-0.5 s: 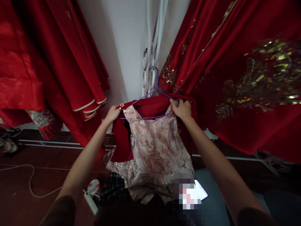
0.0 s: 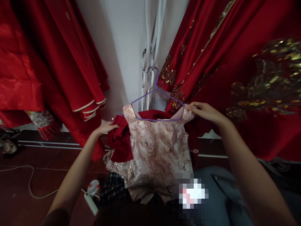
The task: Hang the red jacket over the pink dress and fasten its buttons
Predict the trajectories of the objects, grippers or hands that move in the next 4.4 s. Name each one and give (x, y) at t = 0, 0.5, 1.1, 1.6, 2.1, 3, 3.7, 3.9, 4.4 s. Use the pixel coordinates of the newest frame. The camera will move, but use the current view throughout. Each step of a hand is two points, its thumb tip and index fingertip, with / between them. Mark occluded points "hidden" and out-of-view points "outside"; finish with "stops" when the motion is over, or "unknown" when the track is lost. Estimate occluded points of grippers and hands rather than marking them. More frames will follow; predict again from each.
red jacket: (122, 137) (126, 152) stops
pink brocade dress: (159, 154) (160, 155) (158, 155) (161, 156) (161, 157) (162, 158) (163, 158) stops
left hand: (120, 128)/(120, 128) (131, 108)/(130, 100) (119, 114)/(119, 116) (145, 121)/(143, 122) (147, 131)/(146, 130) (145, 131)/(144, 131) (146, 131)/(144, 132) (147, 131)/(146, 132) (149, 129)/(149, 130)
right hand: (186, 109)/(187, 113) (186, 107)/(185, 106) (194, 116)/(193, 116) (181, 117)/(180, 116) (193, 113)/(194, 113) (199, 114)/(201, 114) (198, 112)/(199, 112) (196, 109)/(198, 109) (190, 104)/(190, 104)

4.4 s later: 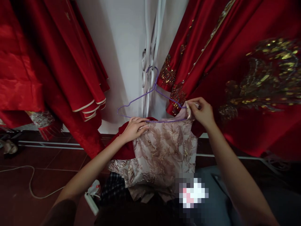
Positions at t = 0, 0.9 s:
left hand: (149, 128)/(148, 129) (123, 115)/(125, 118)
right hand: (189, 104)/(189, 103) (182, 98)/(183, 98)

